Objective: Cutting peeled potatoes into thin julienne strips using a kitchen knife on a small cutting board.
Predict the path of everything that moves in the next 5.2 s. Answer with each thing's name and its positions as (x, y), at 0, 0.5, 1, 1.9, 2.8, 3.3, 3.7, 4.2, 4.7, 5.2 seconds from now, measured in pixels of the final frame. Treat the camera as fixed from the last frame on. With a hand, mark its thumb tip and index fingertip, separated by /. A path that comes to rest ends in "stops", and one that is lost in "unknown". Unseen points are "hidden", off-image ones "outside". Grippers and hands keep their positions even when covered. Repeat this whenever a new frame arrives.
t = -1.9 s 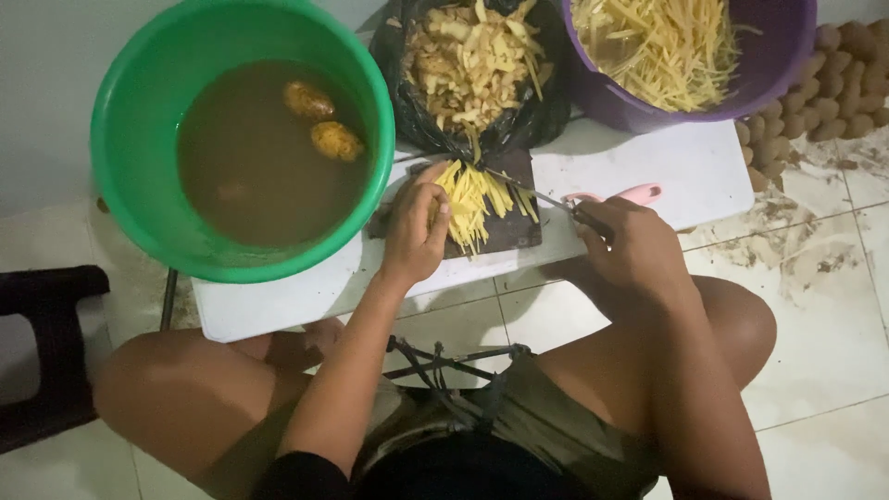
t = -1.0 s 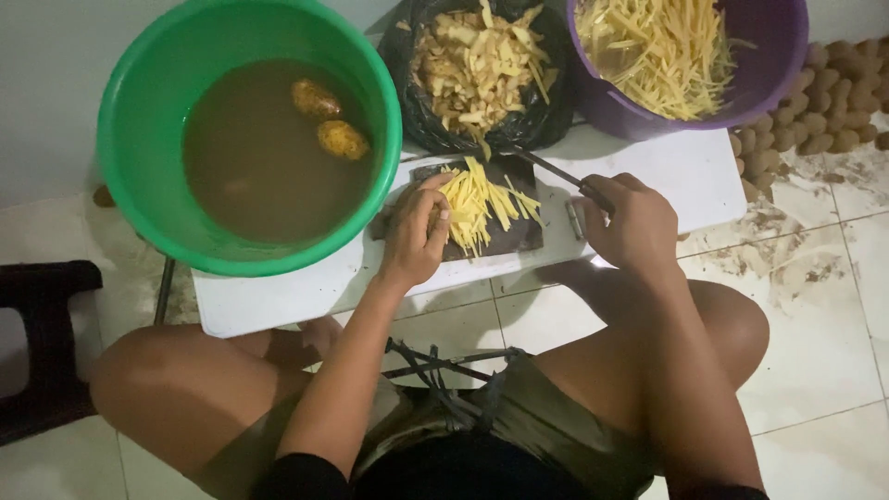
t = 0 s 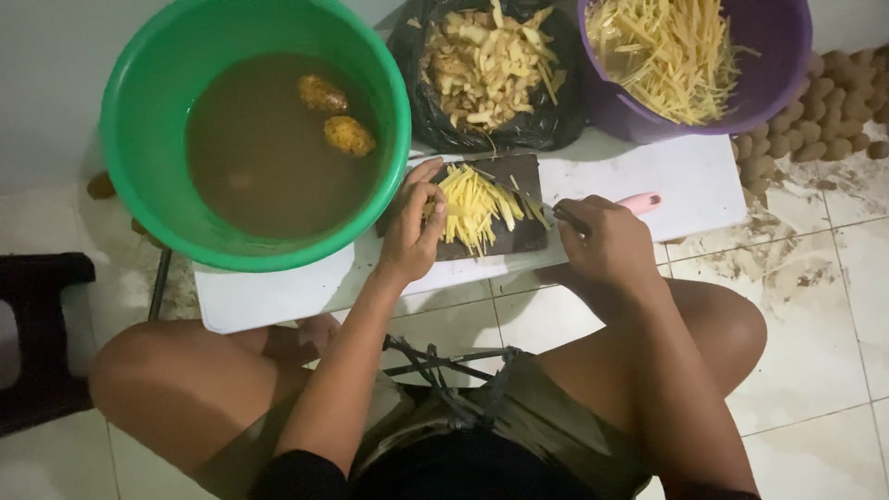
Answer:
kitchen knife with dark handle: (542, 204) (578, 208) (567, 246) (469, 272) (510, 268) (466, 262) (439, 266) (465, 268) (480, 262) (494, 260)
small pile of julienned potato strips: (479, 206) (476, 205) (485, 207) (472, 208) (467, 201) (470, 208) (470, 208) (477, 208) (488, 208) (503, 202)
thin potato slice: hidden hidden hidden (407, 241) (414, 236) (417, 233) (418, 239) (426, 238) (429, 237) (436, 233)
left hand: (441, 200)/(446, 204) (434, 201)/(440, 207) (448, 206)/(451, 212) (393, 241)/(399, 236) (483, 255)/(485, 259) (398, 236)/(403, 230) (400, 241)/(407, 238) (410, 239)/(414, 237) (412, 238)/(415, 234) (419, 235)/(421, 232)
right hand: (565, 228)/(562, 205) (596, 254)/(600, 233) (579, 287)/(587, 272) (476, 310)/(482, 296) (516, 303)/(524, 288) (474, 307)/(475, 294) (441, 292)/(453, 281) (465, 298)/(475, 287) (481, 296)/(493, 284) (496, 291)/(505, 279)

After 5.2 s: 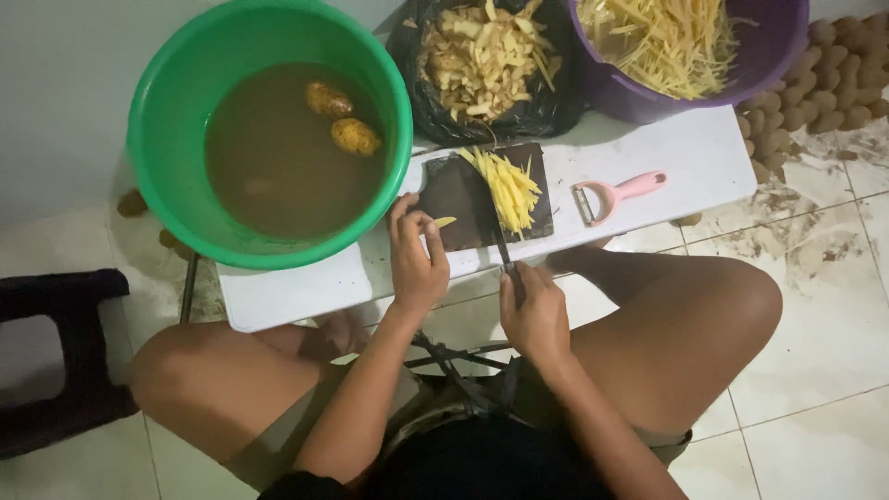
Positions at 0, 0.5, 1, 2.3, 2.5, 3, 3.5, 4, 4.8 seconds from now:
kitchen knife with dark handle: (501, 246) (491, 250) (506, 241) (474, 250) (477, 251) (475, 256) stops
thin potato slice: (443, 222) (450, 206) (454, 215) stops
left hand: (427, 225)/(429, 223) (443, 209)/(444, 207) (445, 222)/(445, 221) stops
right hand: (505, 275)/(514, 264) (494, 283)/(503, 272) (513, 274)/(520, 260) (483, 286)/(487, 275) (486, 291)/(490, 280) (482, 293)/(488, 276) (480, 289)/(488, 273) (480, 295)/(486, 281) (481, 297)/(486, 281)

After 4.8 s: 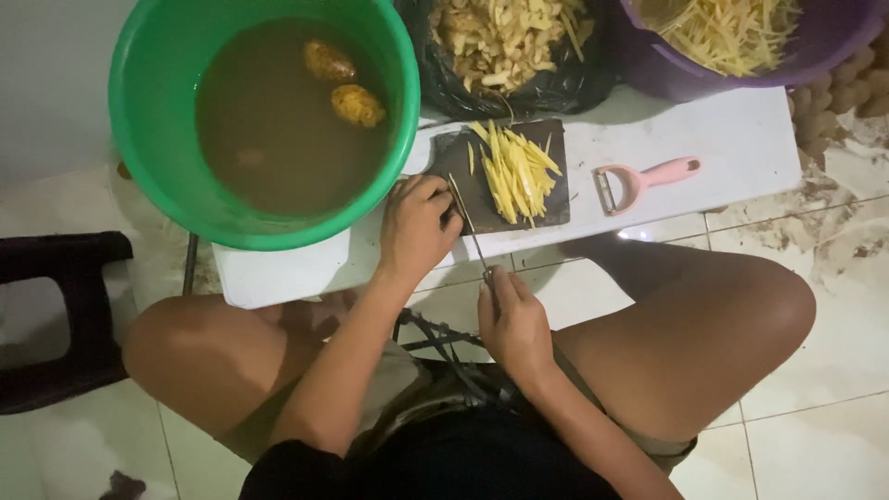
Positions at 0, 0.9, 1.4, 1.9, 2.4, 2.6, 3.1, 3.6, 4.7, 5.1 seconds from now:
kitchen knife with dark handle: (476, 246) (479, 244) (471, 243) (492, 247) (499, 231) (496, 233) (504, 235) (533, 240) (560, 232) (497, 244)
thin potato slice: (460, 201) (459, 199) (454, 201) (471, 204) (477, 183) hidden hidden hidden hidden hidden
small potato piece: hidden hidden hidden hidden hidden hidden hidden hidden (466, 187) (448, 193)
left hand: (454, 209)/(452, 198) (446, 201)/(449, 199) (443, 203)/(446, 197) (442, 206)/(442, 197) (503, 231)/(487, 198) (511, 224)/(491, 192) (507, 234)/(493, 203) (486, 179)/(499, 157) (465, 185)/(467, 179) (441, 197)/(439, 181)
right hand: (485, 288)/(492, 271) (487, 289)/(493, 275) (477, 285)/(483, 270) (498, 290)/(507, 268) (510, 269)/(512, 244) (509, 275)/(510, 248) (514, 275)/(517, 252) (535, 283)/(543, 261) (571, 274)/(574, 250) (503, 284)/(512, 267)

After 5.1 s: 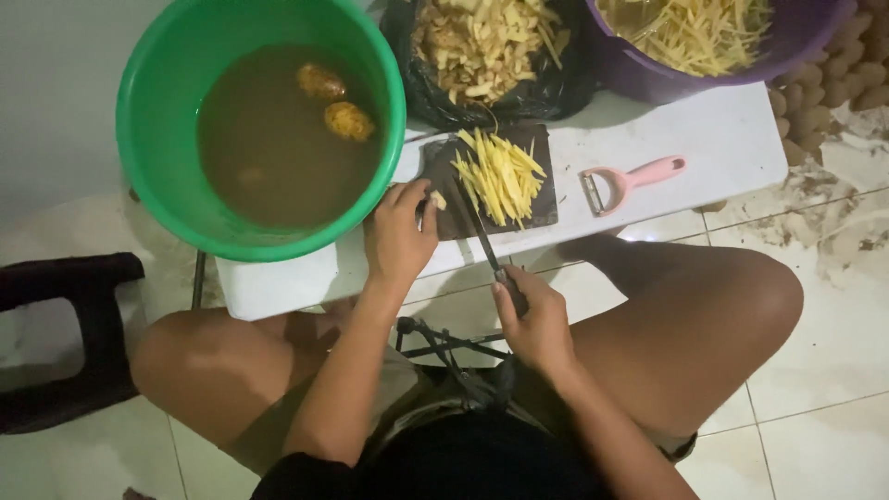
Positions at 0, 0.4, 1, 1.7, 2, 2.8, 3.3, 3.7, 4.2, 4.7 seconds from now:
kitchen knife with dark handle: (488, 247) (473, 250) (468, 246) (472, 246) (469, 249) (480, 250) (465, 250) (472, 252) (462, 250) (528, 247)
left hand: (431, 204)/(429, 189) (431, 211)/(433, 206) (430, 208)/(431, 206) (430, 206)/(432, 202) (432, 207)/(434, 201) (430, 206)/(432, 202) (430, 205)/(433, 200) (428, 208)/(430, 206) (426, 205)/(428, 202) (440, 210)/(437, 198)
right hand: (494, 285)/(503, 268) (482, 286)/(488, 268) (479, 285)/(483, 263) (482, 284)/(486, 267) (479, 289)/(485, 272) (487, 295)/(495, 277) (474, 292)/(478, 275) (483, 292)/(487, 279) (469, 294)/(478, 273) (529, 278)/(538, 260)

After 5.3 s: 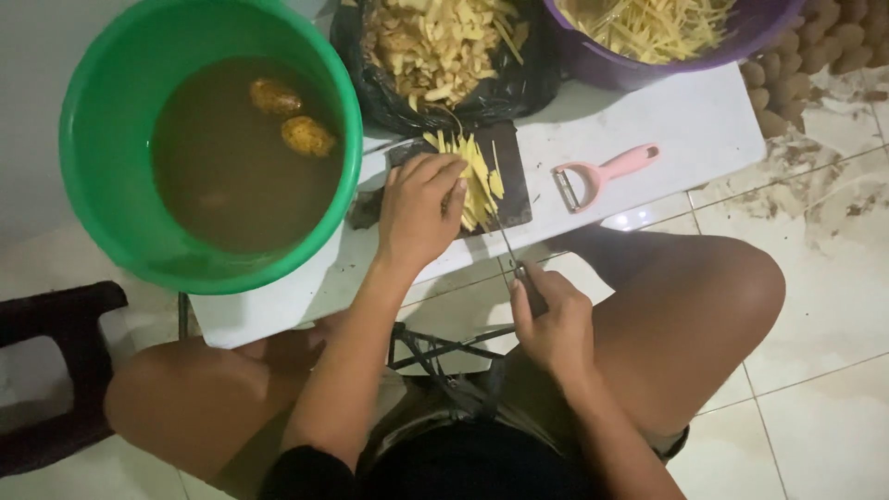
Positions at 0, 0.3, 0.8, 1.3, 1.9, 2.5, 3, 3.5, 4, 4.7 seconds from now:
kitchen knife with dark handle: (506, 240) (491, 244) (522, 234) (529, 238) (538, 236) (550, 230) (553, 231) (489, 252) (441, 256) (473, 246)
small pile of julienned potato strips: (471, 178) (464, 183) (477, 182) (476, 191) (468, 190) (485, 184) (482, 185) (448, 190) (448, 190) (463, 178)
thin potato slice: hidden hidden hidden hidden hidden hidden hidden (393, 209) (397, 180) (402, 181)
left hand: (463, 180)/(465, 167) (445, 188)/(442, 173) (466, 185)/(471, 166) (463, 184)/(466, 166) (450, 162)/(448, 160) (489, 186)/(489, 164) (497, 186)/(490, 182) (378, 212)/(386, 213) (382, 189)/(391, 186) (388, 185)/(396, 189)
right hand: (515, 281)/(521, 264) (503, 289)/(507, 269) (527, 278)/(536, 257) (542, 273)/(542, 258) (549, 268)/(549, 253) (562, 274)/(559, 256) (565, 268)/(560, 250) (504, 291)/(499, 277) (451, 295)/(457, 277) (487, 279)/(491, 268)

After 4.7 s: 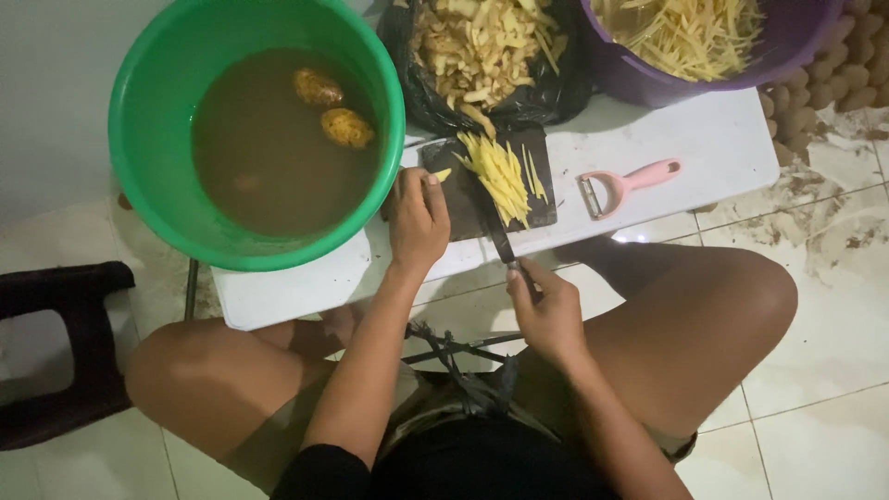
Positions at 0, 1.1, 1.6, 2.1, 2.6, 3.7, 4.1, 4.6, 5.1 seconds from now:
kitchen knife with dark handle: (501, 243) (498, 242) (480, 249) (478, 253) (479, 250) (487, 253) (475, 253) (478, 254) (501, 241)
thin potato slice: (440, 175) (453, 205) (451, 205) (457, 208) (455, 206) (450, 203) (450, 205) (461, 197) (471, 190)
left hand: (428, 177)/(433, 182) (442, 199)/(438, 187) (448, 208)/(449, 206) (451, 213)/(450, 207) (448, 209)/(449, 207) (447, 209)/(448, 207) (445, 213)/(445, 208) (435, 208)/(443, 205) (483, 240)/(475, 212)
right hand: (514, 275)/(517, 266) (513, 276)/(510, 269) (492, 292)/(498, 274) (488, 296)/(494, 273) (487, 295)/(495, 277) (494, 299)/(500, 285) (486, 297)/(490, 279) (485, 291)/(493, 279) (508, 283)/(516, 263)

